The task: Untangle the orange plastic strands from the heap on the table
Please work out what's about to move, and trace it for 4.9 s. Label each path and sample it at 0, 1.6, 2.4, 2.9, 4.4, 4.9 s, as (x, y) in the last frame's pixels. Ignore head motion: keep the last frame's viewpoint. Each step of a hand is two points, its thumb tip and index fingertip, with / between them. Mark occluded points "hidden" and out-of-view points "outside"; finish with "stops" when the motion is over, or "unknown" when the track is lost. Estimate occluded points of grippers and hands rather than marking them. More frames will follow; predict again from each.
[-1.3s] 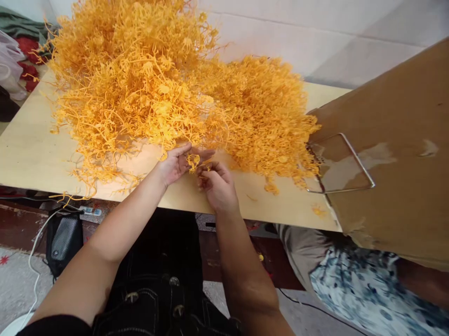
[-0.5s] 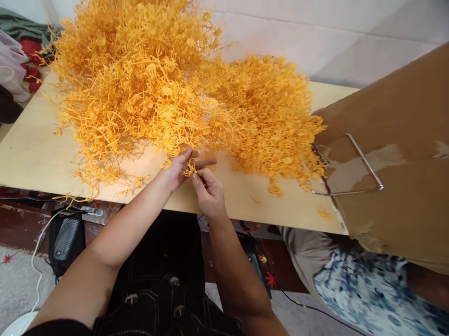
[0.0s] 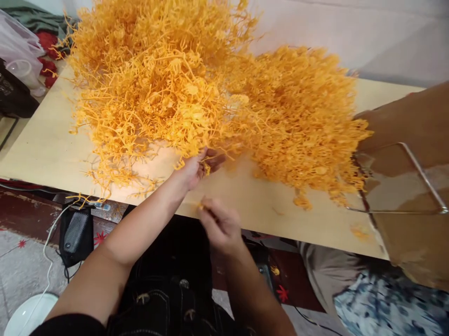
left hand: (207, 149)/(213, 153) (210, 150)/(193, 162) (215, 146)/(203, 161) (223, 148)/(223, 157) (222, 142)/(226, 139) (218, 155)/(213, 148)

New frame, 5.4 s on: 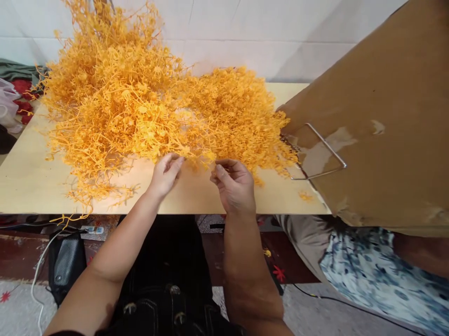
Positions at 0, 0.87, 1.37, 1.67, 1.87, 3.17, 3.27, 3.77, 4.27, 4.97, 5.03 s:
small orange plastic sprig: (208, 159) (175, 171) (197, 164) (196, 164) (194, 167) (193, 173) (195, 173) (191, 176) hidden hidden hidden
small orange plastic floret: hidden hidden hidden hidden hidden hidden hidden (169, 201) (169, 201) (182, 198) (200, 194)
left hand: (188, 161)/(187, 169) (175, 158)/(172, 159) (193, 164)/(191, 169) (194, 165)/(192, 169) (193, 165)/(189, 171) (197, 166)/(191, 173) (197, 165)/(191, 172) (195, 164)/(189, 171) (179, 151)/(177, 158) (178, 155)/(178, 163) (179, 156)/(175, 165)
right hand: (215, 165)/(218, 165) (172, 195)/(171, 203) (205, 164)/(201, 172) unknown

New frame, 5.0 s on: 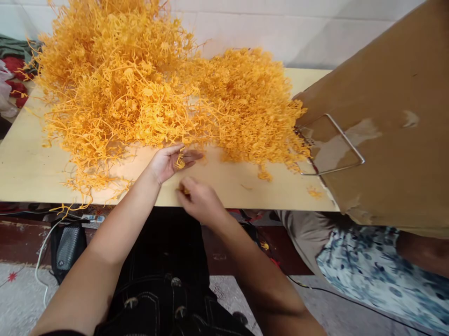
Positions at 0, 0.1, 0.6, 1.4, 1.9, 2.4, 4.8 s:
small orange plastic floret: (185, 190) (204, 186) (238, 147) hidden hidden hidden hidden
small orange plastic sprig: (180, 161) (180, 163) (180, 166) (209, 165) (194, 152) (201, 161) hidden
left hand: (183, 145)/(183, 153) (183, 146)/(179, 156) (189, 146)/(176, 160) (197, 149)/(183, 162) (180, 138)/(178, 152) (189, 145)/(191, 156) (90, 112)/(89, 121)
right hand: (182, 189)/(183, 191) (195, 182)/(197, 185) (222, 142)/(223, 141) (224, 157)/(224, 179) (207, 157)/(202, 164) (195, 160)/(189, 159) (159, 154)/(159, 148)

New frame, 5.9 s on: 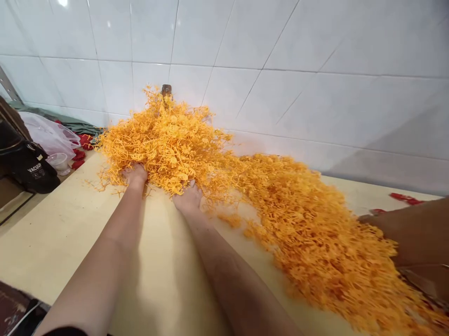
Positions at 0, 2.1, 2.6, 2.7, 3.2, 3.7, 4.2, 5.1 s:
large tangled heap of orange plastic strands: (165, 147) (177, 133) (167, 131) (168, 131) (157, 133) (155, 129) (158, 144) (158, 144)
small orange plastic sprig: hidden hidden hidden hidden hidden hidden (185, 206) (173, 200)
left hand: (144, 168)/(137, 164) (190, 153)/(189, 143) (183, 187)/(179, 174) (180, 184)/(175, 172) (179, 179)/(173, 168) (184, 179)/(184, 171) (183, 209)/(187, 213) (167, 189)/(179, 193)

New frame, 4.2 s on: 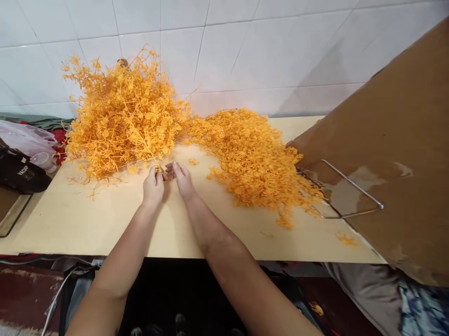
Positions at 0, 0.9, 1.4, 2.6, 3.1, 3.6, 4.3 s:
small orange plastic sprig: (161, 171) (150, 168) (152, 172) (151, 170) (149, 168) (151, 172) (152, 176)
left hand: (159, 173)/(163, 175) (144, 161)/(155, 162) (147, 162)/(151, 165) (148, 164)/(152, 164) (147, 165)/(153, 163) (148, 164)/(151, 165) (151, 167)/(153, 167)
right hand: (174, 162)/(167, 168) (151, 177)/(152, 182) (150, 177)/(150, 184) (217, 165)/(225, 155) (147, 173)/(151, 177) (150, 176)/(154, 181) (150, 184)/(156, 190)

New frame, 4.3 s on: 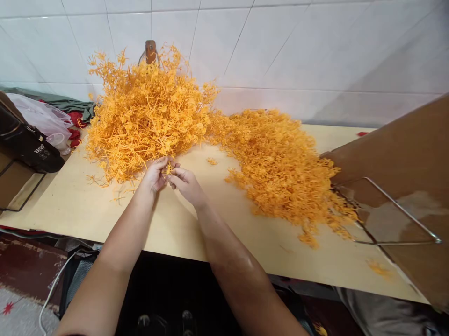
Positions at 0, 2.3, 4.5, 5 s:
large tangled heap of orange plastic strands: (149, 114) (149, 114) hidden (158, 124)
left hand: (168, 159)/(170, 159) (186, 168)/(184, 178) unknown
right hand: (167, 178)/(172, 184) (205, 116)/(204, 122) unknown

